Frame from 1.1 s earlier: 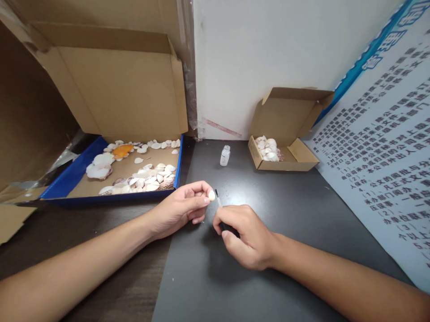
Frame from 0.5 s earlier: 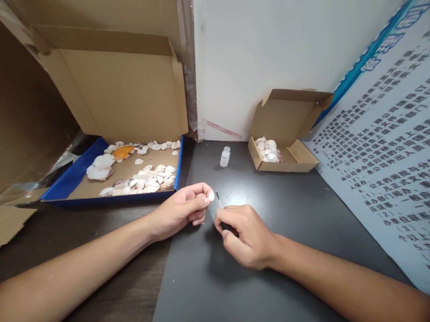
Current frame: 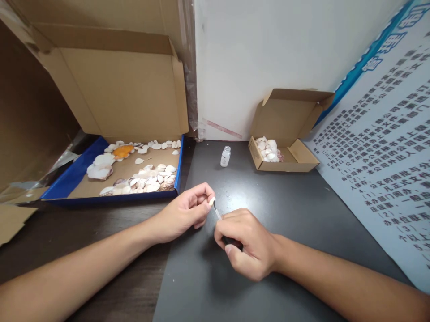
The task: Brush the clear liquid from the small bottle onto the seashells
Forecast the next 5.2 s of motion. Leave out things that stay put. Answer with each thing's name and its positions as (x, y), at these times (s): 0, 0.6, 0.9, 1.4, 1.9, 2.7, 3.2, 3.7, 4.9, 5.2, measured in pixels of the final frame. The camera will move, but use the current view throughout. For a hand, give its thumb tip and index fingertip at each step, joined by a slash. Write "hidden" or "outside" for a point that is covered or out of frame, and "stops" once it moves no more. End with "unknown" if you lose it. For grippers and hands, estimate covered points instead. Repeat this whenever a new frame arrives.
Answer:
black bottle cap with brush: (228, 237) (228, 231) (229, 233) (227, 228) (227, 237) (227, 234) (228, 238) (228, 234) (229, 230) (230, 227)
right hand: (230, 251)/(230, 253) (228, 246)/(229, 247) (228, 247)/(230, 249) (227, 240)/(227, 243) (230, 250)/(230, 250) (228, 247)/(228, 248) (228, 251)/(230, 253) (229, 247)/(228, 249) (229, 245)/(230, 249) (230, 242)/(231, 245)

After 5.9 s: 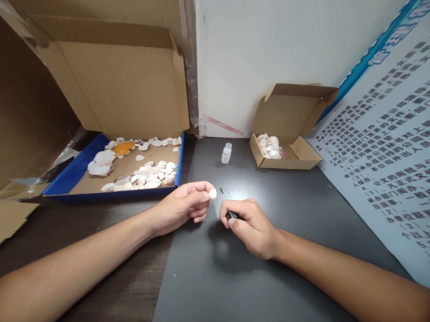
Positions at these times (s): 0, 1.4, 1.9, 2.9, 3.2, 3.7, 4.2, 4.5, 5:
black bottle cap with brush: (231, 216) (231, 232) (230, 218) (230, 233) stops
left hand: (216, 195)/(212, 200) (214, 194)/(212, 195) (216, 197)/(212, 198) (220, 197)/(213, 200) (217, 202)/(210, 203) (215, 194)/(211, 196) (216, 194)/(213, 196) (221, 204)/(216, 205) (220, 201)/(214, 200)
right hand: (230, 226)/(232, 234) (232, 244)/(232, 247) (229, 226)/(227, 233) (229, 243)/(231, 249) (230, 246)/(230, 250) (223, 241)/(222, 245) (224, 239)/(222, 243) (225, 242)/(223, 246) (225, 242)/(225, 245)

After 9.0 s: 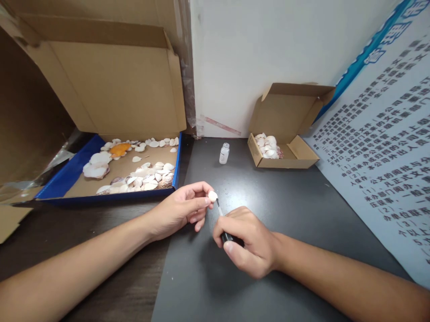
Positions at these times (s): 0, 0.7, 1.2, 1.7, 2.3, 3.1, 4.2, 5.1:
small white seashell: (212, 196) (212, 195) (212, 195) (212, 195) (213, 198) (214, 199) (215, 204) (206, 199)
black bottle cap with brush: (228, 236) (228, 232) (226, 237) (225, 233) (226, 239) (227, 230) (230, 237) (235, 220)
left hand: (217, 200)/(213, 200) (215, 197)/(212, 200) (215, 198)/(212, 199) (215, 199)/(212, 199) (217, 202)/(211, 200) (218, 204)/(211, 204) (219, 208)/(213, 208) (207, 205)/(205, 203)
right hand: (225, 248)/(226, 252) (224, 242)/(223, 247) (224, 246)/(224, 252) (223, 245)/(223, 248) (225, 250)/(225, 254) (225, 242)/(223, 247) (228, 250)/(227, 256) (229, 229)/(225, 225)

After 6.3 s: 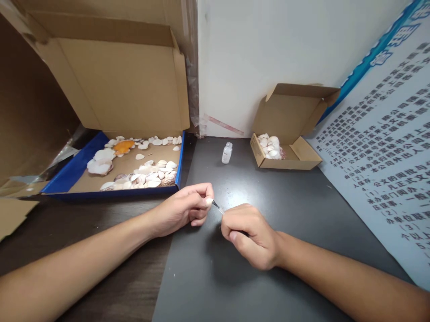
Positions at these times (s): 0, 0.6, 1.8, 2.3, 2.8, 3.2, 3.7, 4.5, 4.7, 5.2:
black bottle cap with brush: (236, 228) (232, 231) (233, 226) (235, 227) (236, 231) (237, 226) (237, 228) (237, 228) (236, 219) (236, 220)
right hand: (232, 238)/(241, 245) (229, 238)/(236, 244) (229, 233)/(235, 239) (231, 235)/(237, 242) (233, 239)/(241, 246) (232, 230)/(241, 241) (232, 235)/(242, 244) (231, 233)/(241, 244) (231, 224)/(239, 235) (231, 225)/(238, 235)

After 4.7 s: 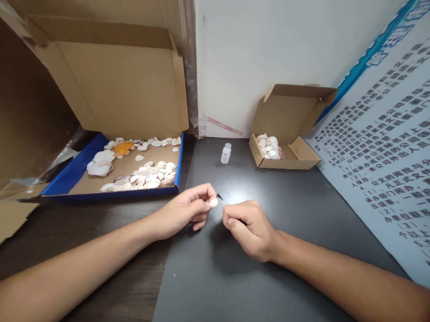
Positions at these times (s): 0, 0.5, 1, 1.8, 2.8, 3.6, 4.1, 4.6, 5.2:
small white seashell: (214, 202) (214, 202) (214, 202) (212, 195) (212, 190) (212, 188) (212, 189) (207, 188) (211, 194)
black bottle cap with brush: (235, 219) (235, 220) (234, 228) (231, 225) (228, 222) (237, 209) (236, 209) (232, 218) (229, 221)
left hand: (216, 204)/(210, 206) (214, 204)/(210, 204) (214, 204)/(210, 205) (214, 197)/(208, 199) (215, 192)/(208, 195) (217, 192)/(208, 194) (218, 192)/(208, 194) (207, 189)/(205, 192) (215, 197)/(208, 198)
right hand: (230, 224)/(238, 235) (230, 225)/(237, 235) (230, 232)/(237, 240) (226, 229)/(233, 235) (221, 226)/(216, 231) (221, 206)/(219, 209) (225, 211)/(223, 213) (222, 221)/(222, 225) (221, 225)/(228, 235)

